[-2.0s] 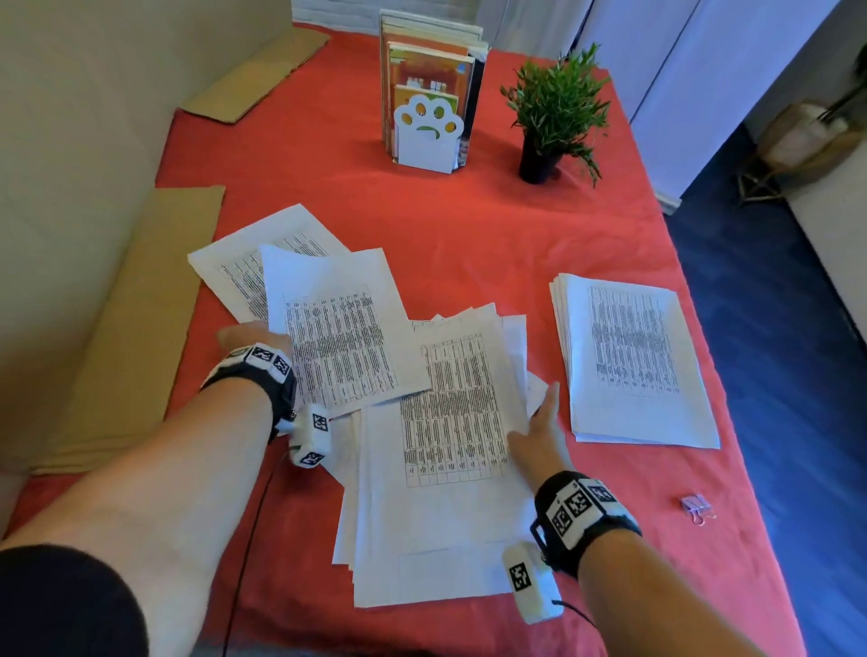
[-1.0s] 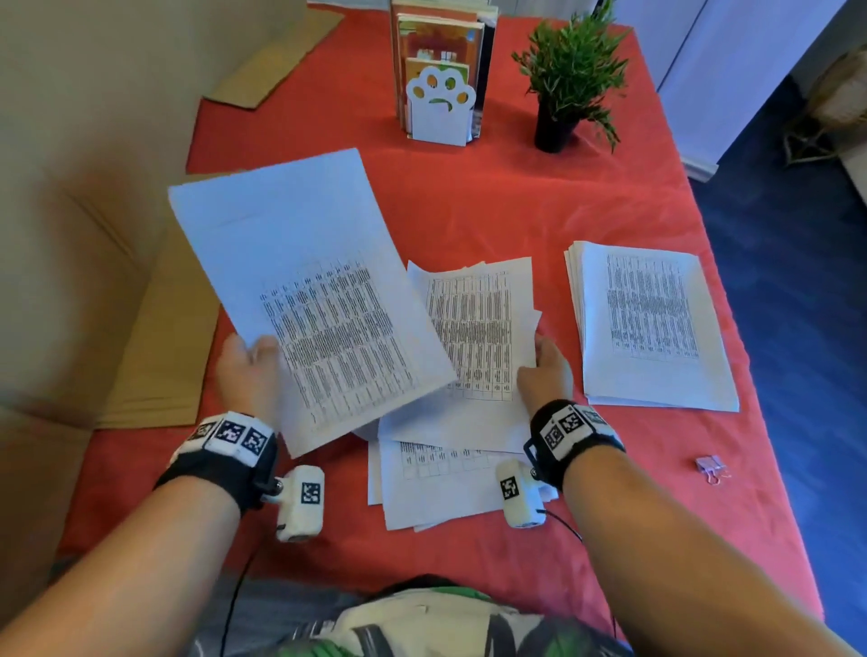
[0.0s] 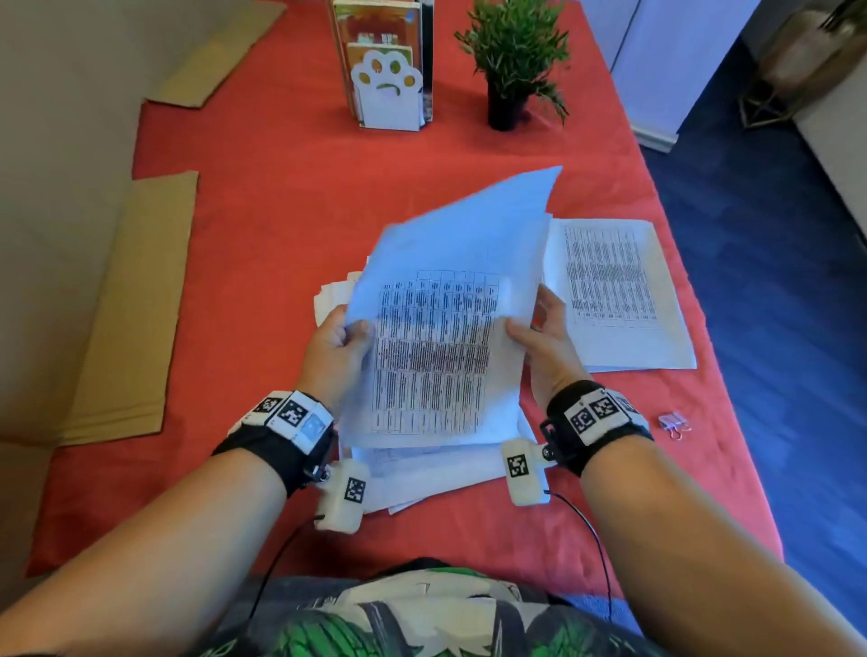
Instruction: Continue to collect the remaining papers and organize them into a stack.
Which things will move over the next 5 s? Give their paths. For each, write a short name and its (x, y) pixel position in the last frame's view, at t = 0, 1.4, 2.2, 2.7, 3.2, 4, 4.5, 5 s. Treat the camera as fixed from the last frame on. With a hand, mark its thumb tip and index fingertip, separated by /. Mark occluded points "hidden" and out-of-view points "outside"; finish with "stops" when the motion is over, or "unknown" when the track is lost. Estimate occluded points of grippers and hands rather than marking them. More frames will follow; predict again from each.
printed paper sheet: (436, 336) (421, 417) hidden hidden hidden hidden hidden hidden
stack of printed papers: (427, 467) (418, 389) (409, 388) (412, 323) (411, 305) (410, 319) (409, 311) (390, 313)
left hand: (369, 322)/(379, 324) (332, 373)/(340, 371) (335, 349)/(341, 355) (338, 335)/(343, 313) (357, 313)/(322, 274) (338, 260)/(295, 234) (366, 336)/(339, 283) (353, 316)/(338, 293)
right hand: (502, 326)/(526, 292) (495, 373)/(492, 372) (483, 371)/(489, 347) (477, 339)/(487, 307) (490, 333)/(503, 270) (506, 288)/(492, 207) (487, 324)/(485, 286) (470, 313)/(461, 287)

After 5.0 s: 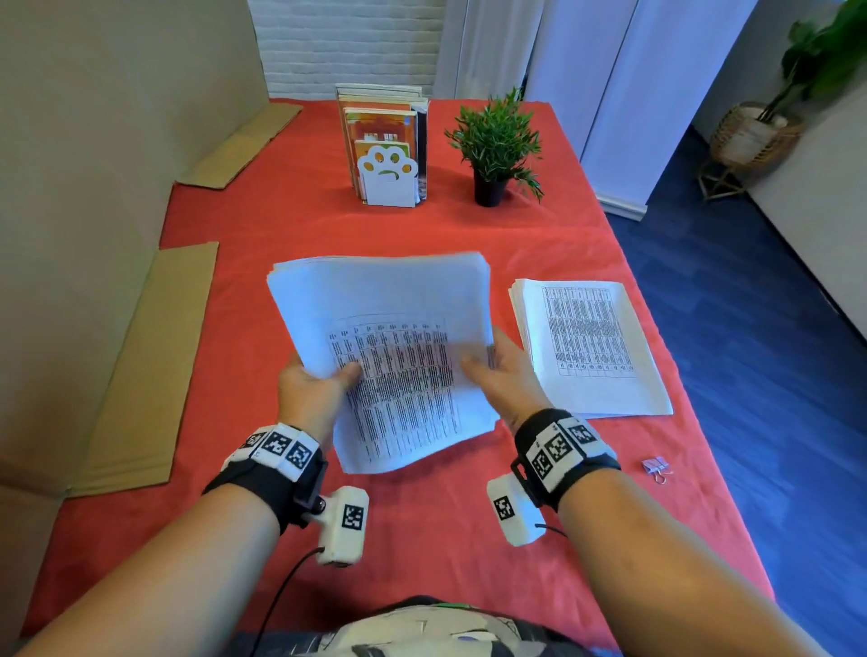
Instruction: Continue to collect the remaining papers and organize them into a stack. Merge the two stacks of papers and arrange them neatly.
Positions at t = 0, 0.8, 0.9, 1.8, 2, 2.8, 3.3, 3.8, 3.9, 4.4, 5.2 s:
stack of printed papers: (393, 362) (400, 439) (401, 439) (412, 436) (413, 432) (455, 407) (434, 411) (357, 416) (403, 426) (424, 354) (433, 370)
stack of printed papers: (591, 347) (591, 347) (591, 347) (591, 347) (591, 347) (583, 347) (567, 322) (424, 400) (411, 416) hidden hidden
left hand: (357, 367)/(345, 347) (363, 444)/(348, 439) (361, 427)/(342, 431) (373, 439)/(356, 427) (370, 442)/(362, 426) (422, 417)/(408, 411) (385, 418)/(378, 412) (345, 383)/(349, 409) (361, 403)/(349, 416) (365, 390)/(358, 364) (385, 368)/(363, 336)
right hand: (461, 363)/(453, 341) (473, 449)/(462, 435) (468, 449)/(458, 449) (488, 446)/(487, 433) (489, 445)/(496, 424) (653, 387)/(661, 378) (629, 350)/(625, 341) (487, 425)/(484, 411) (473, 440)/(473, 421) (487, 357)/(488, 332) (488, 383)/(483, 355)

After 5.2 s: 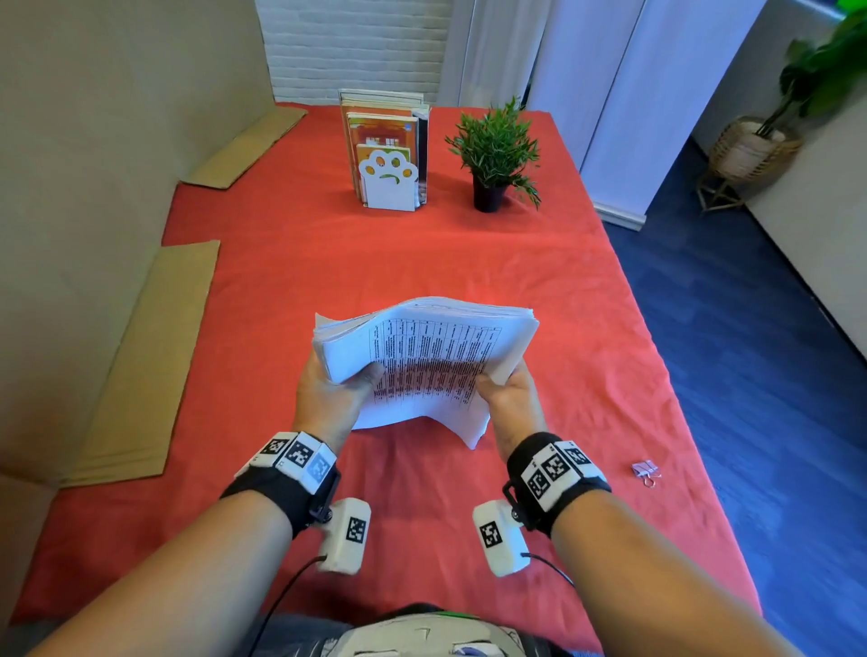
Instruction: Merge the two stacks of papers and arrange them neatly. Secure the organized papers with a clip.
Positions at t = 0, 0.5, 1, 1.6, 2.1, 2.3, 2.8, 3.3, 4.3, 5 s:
stack of printed papers: (425, 368) (423, 384) (407, 392) (416, 371) (420, 368) (419, 365) (432, 462) (433, 463) (418, 474) (427, 475)
pink binder clip: (645, 470) (645, 470) (645, 470) (645, 470) (645, 470) (645, 470) (622, 457) (599, 443) (437, 459) (419, 364)
left hand: (379, 365)/(358, 333) (379, 384)/(360, 364) (378, 403)/(373, 372) (366, 381)/(356, 357) (381, 377)/(366, 346) (380, 391)/(368, 367) (389, 458)/(378, 444) (391, 460)/(370, 444) (389, 384)/(387, 380) (401, 379)/(400, 385)
right hand: (479, 383)/(475, 354) (489, 376)/(489, 342) (471, 354)/(439, 270) (486, 327)/(500, 268) (487, 372)/(491, 364) (486, 379)/(491, 381) (606, 447)/(607, 424) (609, 444)/(603, 440) (450, 458)/(444, 451) (433, 362)/(418, 366)

